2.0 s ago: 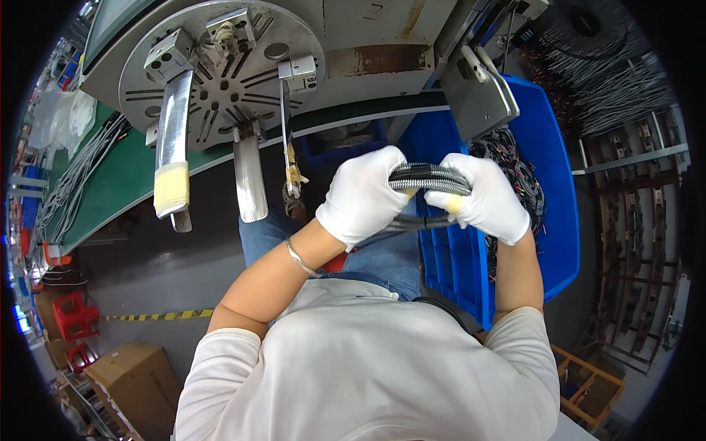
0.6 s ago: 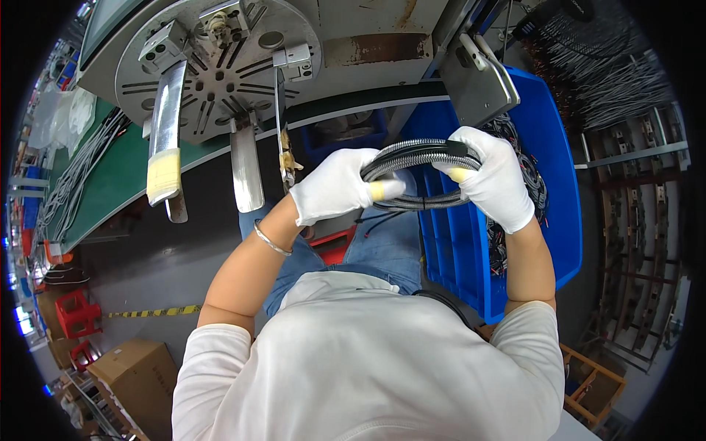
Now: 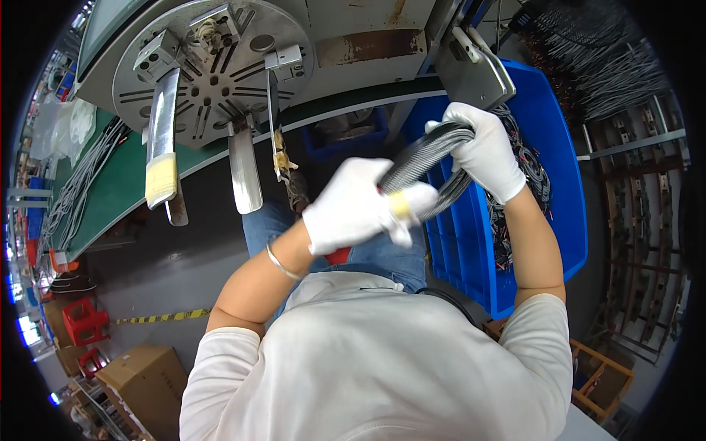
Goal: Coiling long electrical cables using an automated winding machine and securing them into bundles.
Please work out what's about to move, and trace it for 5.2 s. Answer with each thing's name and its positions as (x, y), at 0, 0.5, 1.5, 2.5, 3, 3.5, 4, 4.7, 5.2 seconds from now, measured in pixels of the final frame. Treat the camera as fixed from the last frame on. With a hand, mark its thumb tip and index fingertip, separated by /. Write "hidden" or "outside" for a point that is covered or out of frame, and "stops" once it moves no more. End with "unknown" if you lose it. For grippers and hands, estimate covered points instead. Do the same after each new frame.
grey metal-sheathed cable: (428, 168) (436, 164) (514, 8) (480, 9) (485, 6) (553, 169) hidden hidden hidden
left hand: (424, 200)/(415, 208) (433, 163)/(414, 177) (502, 47)/(489, 42) (455, 17)/(450, 24) (454, 13)/(453, 21) (310, 181)/(310, 174) (110, 150)/(106, 142) unknown
right hand: (430, 137)/(447, 139) (447, 143)/(449, 141) (544, 14)/(524, 12) (484, 7)/(480, 17) (490, 6)/(483, 14) (563, 181)/(560, 173) (546, 173)/(545, 167) (542, 160)/(539, 154) (588, 154)/(582, 143)

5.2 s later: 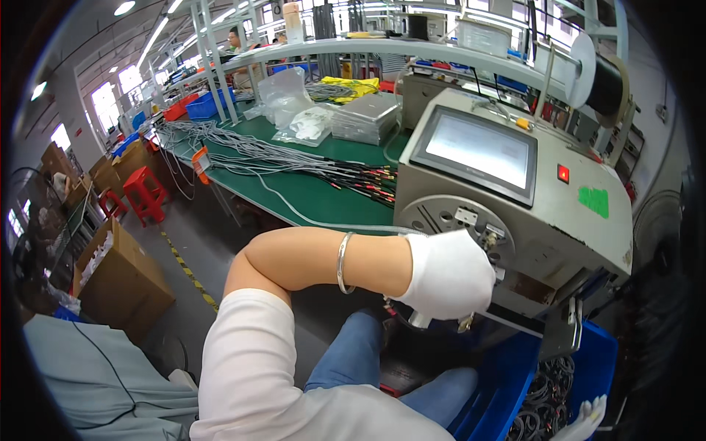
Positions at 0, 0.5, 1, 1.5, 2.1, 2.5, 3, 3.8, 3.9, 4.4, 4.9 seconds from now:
grey metal-sheathed cable: (314, 220) (335, 216) (349, 235) (389, 236) (401, 240) (444, 250) (442, 266) (441, 274) (439, 276) (442, 278) (407, 361)
left hand: (451, 304)/(460, 298) (454, 284)/(470, 284) (469, 243)/(470, 232) (370, 243)/(368, 235) (348, 236)/(349, 233) (344, 245)/(343, 244) (351, 252)/(350, 250) (378, 274)/(394, 256) (375, 272)/(392, 252) (400, 304)/(408, 254) (402, 326)/(404, 327)
right hand: (604, 403)/(605, 396) (577, 330)/(572, 319) (488, 271)/(495, 269) (490, 260)/(498, 262) (551, 290)/(548, 288) (568, 312)/(564, 307) (573, 316)/(568, 312) (575, 325)/(570, 322) (571, 324)/(566, 320) (484, 284)/(516, 248) (426, 383)/(428, 353)

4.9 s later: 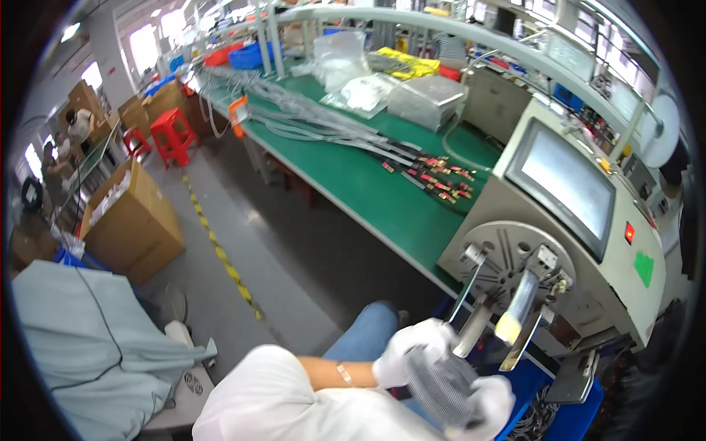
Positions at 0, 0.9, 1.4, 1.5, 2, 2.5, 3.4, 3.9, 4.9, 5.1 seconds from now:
grey metal-sheathed cable: (441, 388) (427, 387) (433, 386) (439, 383) (431, 381) (452, 391) outside (599, 365) (534, 415) (520, 414)
left hand: (446, 352)/(446, 352) (442, 356)/(437, 351) (444, 374)/(435, 369) (450, 371)/(440, 367) (438, 372)/(432, 369) (452, 381)/(451, 377) (566, 408)/(574, 397) (593, 350)/(598, 342) (523, 416)/(544, 390) (509, 414)/(538, 389)
right hand: (451, 411)/(467, 387) (426, 394)/(427, 402) (447, 379)/(447, 385) (455, 370)/(452, 378) (448, 367)/(443, 379) (468, 375)/(467, 382) (606, 395)/(593, 398) (603, 354)/(607, 347) (555, 407)/(565, 395) (533, 417)/(541, 406)

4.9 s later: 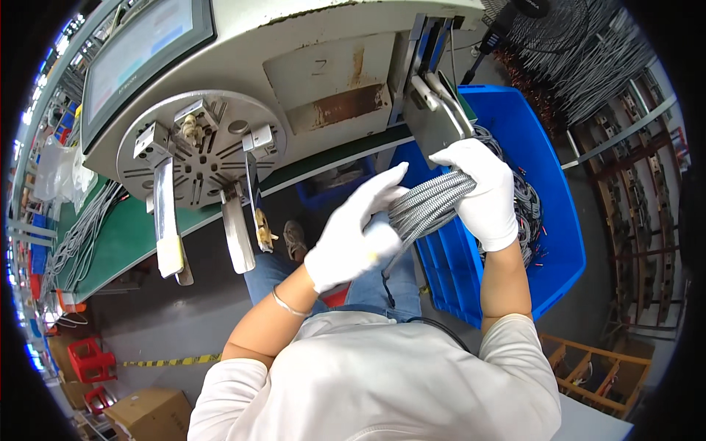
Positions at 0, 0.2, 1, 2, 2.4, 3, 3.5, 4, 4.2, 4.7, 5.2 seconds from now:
grey metal-sheathed cable: (428, 207) (414, 220) (390, 256) (391, 275) (390, 254) (408, 240) (518, 105) (452, 39) (440, 44) (444, 54) (447, 191)
left hand: (408, 229)/(402, 177) (398, 237)/(393, 183) (376, 270)/(381, 260) (381, 298)/(367, 292) (381, 274)/(368, 276) (400, 248)/(388, 239) (484, 187)/(473, 171) (436, 66)/(441, 73) (413, 63)/(419, 71) (410, 67)/(405, 72) (421, 241)/(411, 230)
right hand: (446, 173)/(438, 153) (440, 201)/(431, 185) (418, 206)/(407, 228) (389, 268)/(404, 265) (385, 241)/(408, 246) (403, 231)/(387, 202) (531, 101)/(532, 80) (463, 43)/(454, 55) (448, 47)/(446, 62) (446, 55)/(443, 66) (477, 215)/(470, 210)

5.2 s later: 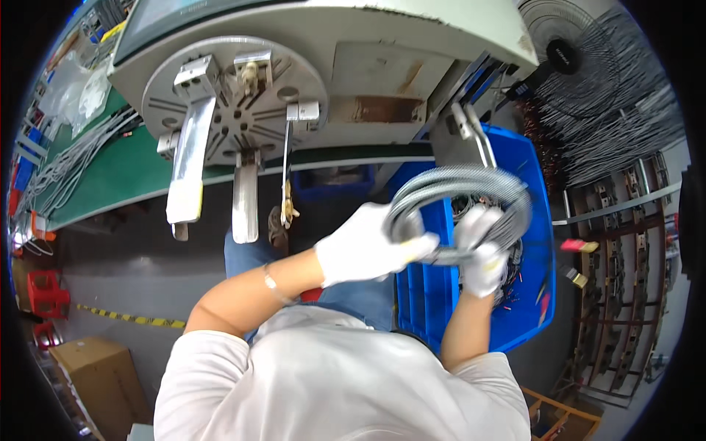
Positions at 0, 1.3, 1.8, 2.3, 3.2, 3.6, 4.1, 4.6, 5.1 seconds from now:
grey metal-sheathed cable: (458, 215) (339, 267) (466, 241) hidden hidden hidden hidden hidden hidden
grey metal-sheathed cable: hidden hidden hidden hidden (118, 132) (73, 119) hidden (211, 229) (213, 86)
left hand: (423, 254)/(413, 243) (341, 267)/(331, 258) (310, 264)/(307, 243) (229, 233)/(224, 228) (131, 128)/(128, 127) (78, 87)/(81, 92) (121, 56)/(149, 33) (181, 204)/(202, 201) (210, 93)/(207, 73)
right hand: (482, 242)/(474, 237) (340, 269)/(339, 239) (487, 231)/(488, 217) (437, 203)/(437, 211) (421, 268)/(420, 271) (412, 261)/(410, 262) (411, 232)/(408, 226) (412, 210)/(408, 200) (313, 127)/(319, 117)

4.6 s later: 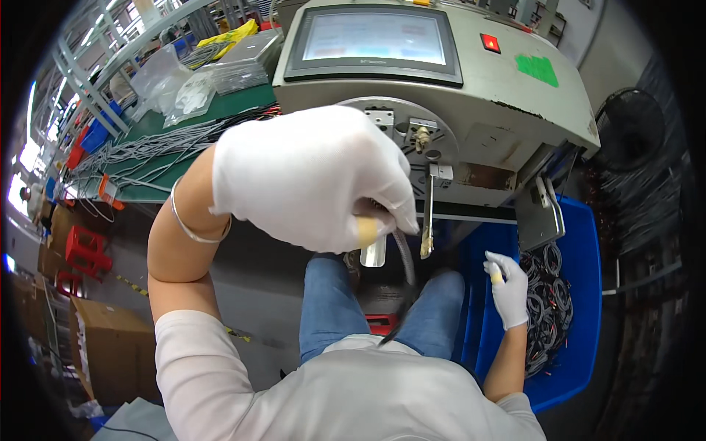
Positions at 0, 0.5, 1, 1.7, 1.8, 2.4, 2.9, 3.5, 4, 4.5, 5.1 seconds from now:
grey metal-sheathed cable: (399, 243) (384, 134) (315, 171) (314, 178) (354, 171) (384, 181) (382, 194) (377, 197) (376, 201) (412, 315) (455, 302)
left hand: (374, 219)/(399, 222) (392, 141)/(395, 126) (279, 193)/(277, 183) (262, 210)/(263, 203) (262, 213)/(263, 207) (262, 223)/(262, 219) (266, 227)/(266, 221) (302, 225)/(300, 185) (363, 223)/(322, 166) (395, 316)/(401, 298) (442, 286)/(433, 281)
right hand: (493, 264)/(490, 255) (447, 185)/(455, 179) (430, 165)/(441, 161) (485, 214)/(481, 211) (489, 218)/(484, 217) (496, 229)/(490, 228) (498, 229)/(492, 228) (477, 205)/(473, 196) (394, 222)/(429, 147) (412, 318)/(418, 297) (451, 298)/(457, 287)

